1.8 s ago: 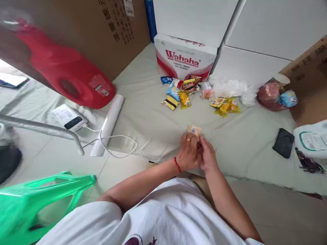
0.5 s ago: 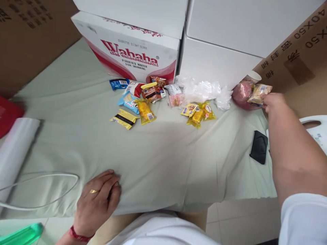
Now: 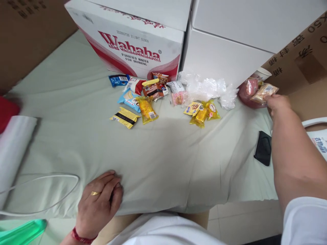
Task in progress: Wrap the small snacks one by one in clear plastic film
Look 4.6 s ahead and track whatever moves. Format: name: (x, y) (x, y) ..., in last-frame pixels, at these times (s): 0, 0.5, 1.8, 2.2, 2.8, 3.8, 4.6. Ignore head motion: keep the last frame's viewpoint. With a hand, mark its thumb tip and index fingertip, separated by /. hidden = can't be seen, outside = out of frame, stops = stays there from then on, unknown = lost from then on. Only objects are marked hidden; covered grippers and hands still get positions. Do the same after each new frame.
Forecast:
clear plastic film sheet: hidden hidden (163, 147) (162, 155) (156, 164) (176, 144) (173, 145)
left hand: (117, 184)/(122, 181) (117, 185)/(121, 182) (149, 143)/(157, 142) (155, 147)/(158, 145) (142, 142)/(146, 143) (170, 163)/(172, 162) (137, 135)/(137, 136)

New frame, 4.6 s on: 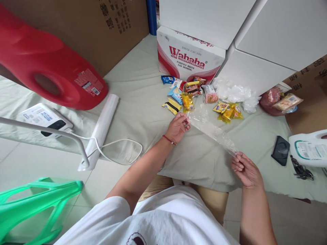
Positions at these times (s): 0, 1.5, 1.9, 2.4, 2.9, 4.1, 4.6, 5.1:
clear plastic film sheet: (209, 129) (215, 139) (213, 135) (213, 145) (202, 153) stops
brown snack packet: (193, 88) (193, 88) (193, 88) (193, 88) (191, 89) (198, 143) stops
yellow snack packet with black stripe: (193, 83) (193, 83) (193, 83) (193, 83) (193, 83) (189, 86) (205, 134) (198, 138)
left hand: (189, 115)/(185, 119) (193, 123)/(191, 125) (168, 124)/(166, 118) (201, 133)/(204, 127) (196, 135)/(197, 126) (191, 132)/(194, 124) stops
right hand: (235, 156)/(235, 155) (242, 134)/(243, 140) (244, 143)/(250, 139) (214, 189)/(208, 175) (199, 99)/(194, 90) (193, 85)/(192, 82) (210, 132)/(211, 137) (197, 145)/(197, 131)

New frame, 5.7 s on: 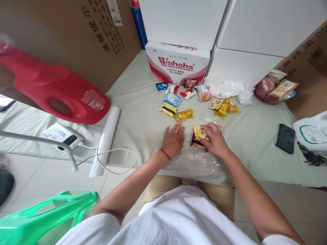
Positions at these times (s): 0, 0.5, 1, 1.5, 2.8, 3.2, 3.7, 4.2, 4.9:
clear plastic film sheet: (200, 153) (200, 153) (200, 153) (202, 148) (209, 138) (205, 138) (198, 139) (198, 140) (206, 138)
yellow snack packet with black stripe: (201, 133) (202, 140) (199, 140) (200, 141) (203, 137) (200, 138) (198, 139) (193, 137) (197, 138)
left hand: (183, 135)/(186, 128) (183, 136)/(185, 129) (183, 136)/(185, 130) (180, 169)/(182, 160) (200, 141)/(201, 138) (198, 144)/(201, 138) (191, 146)/(197, 148) (181, 140)/(177, 135) (194, 138)/(196, 137)
right hand: (199, 137)/(200, 127) (200, 136)/(198, 136) (199, 145)/(196, 135) (218, 171)/(214, 166) (202, 119)/(203, 117) (201, 121)/(201, 124) (205, 146)/(191, 142) (197, 153)/(189, 144) (210, 132)/(210, 128)

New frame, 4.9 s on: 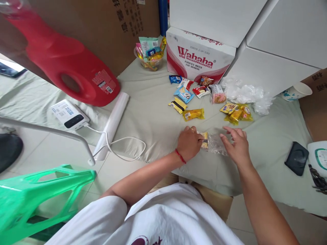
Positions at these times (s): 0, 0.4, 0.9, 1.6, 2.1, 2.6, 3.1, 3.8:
clear plastic film sheet: (212, 143) (210, 144) (202, 137) (228, 146) (233, 151) stops
brown snack packet: hidden hidden (202, 137) (228, 146) (233, 150) stops
clear plastic bowl: (151, 59) (151, 59) (151, 59) (151, 59) (150, 57) (167, 103) (203, 93) (212, 43)
bunch of assorted snack packets: (151, 51) (151, 51) (151, 51) (151, 51) (150, 52) (167, 98) (201, 84) (202, 89)
left hand: (201, 140)/(202, 140) (204, 144)/(198, 137) (200, 163)/(205, 155) (158, 81)/(159, 81) (152, 69)/(154, 71) (162, 111)/(163, 111) (191, 93)/(190, 94) (190, 60)/(189, 66)
right hand: (218, 138)/(219, 133) (214, 146)/(215, 147) (208, 145)/(203, 140) (231, 152)/(235, 147) (239, 157)/(241, 154) (238, 157)/(240, 153) stops

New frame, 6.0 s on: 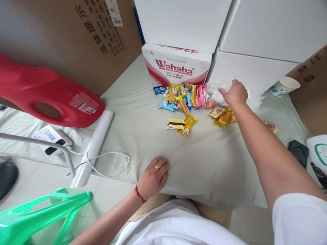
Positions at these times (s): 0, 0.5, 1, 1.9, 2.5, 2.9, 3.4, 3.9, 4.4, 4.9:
clear plastic film sheet: (221, 93) (212, 140) (207, 150) (201, 155) (196, 158) (192, 165) (183, 167) (202, 159) (190, 161) (191, 169)
left hand: (166, 169)/(172, 168) (190, 164)/(188, 151) (197, 152)/(197, 153) (197, 149)/(191, 148) (180, 138)/(176, 139) (179, 135)/(177, 143) unknown
right hand: (223, 87)/(226, 89) (222, 137)/(227, 141) (211, 157)/(213, 152) (200, 151)/(201, 153) (220, 176)/(216, 170) (203, 158)/(204, 157) (195, 163)/(194, 162) (238, 152)/(241, 150) (204, 182)/(198, 181) (210, 152)/(213, 147)

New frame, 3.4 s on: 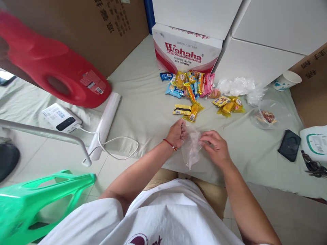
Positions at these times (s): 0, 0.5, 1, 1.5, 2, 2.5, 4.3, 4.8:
clear plastic film sheet: (191, 145) (207, 140) (196, 141) (196, 150) (198, 147) (205, 151) stops
long yellow snack bars: (190, 92) (190, 92) (190, 92) (190, 92) (190, 92) (190, 92) (188, 80) (207, 117)
right hand: (202, 143)/(200, 142) (240, 136)/(242, 135) (208, 160)/(203, 159) (215, 135)/(217, 131) (208, 133)/(208, 134) (224, 118)/(222, 115) (187, 82)/(192, 78) (208, 123)/(215, 122)

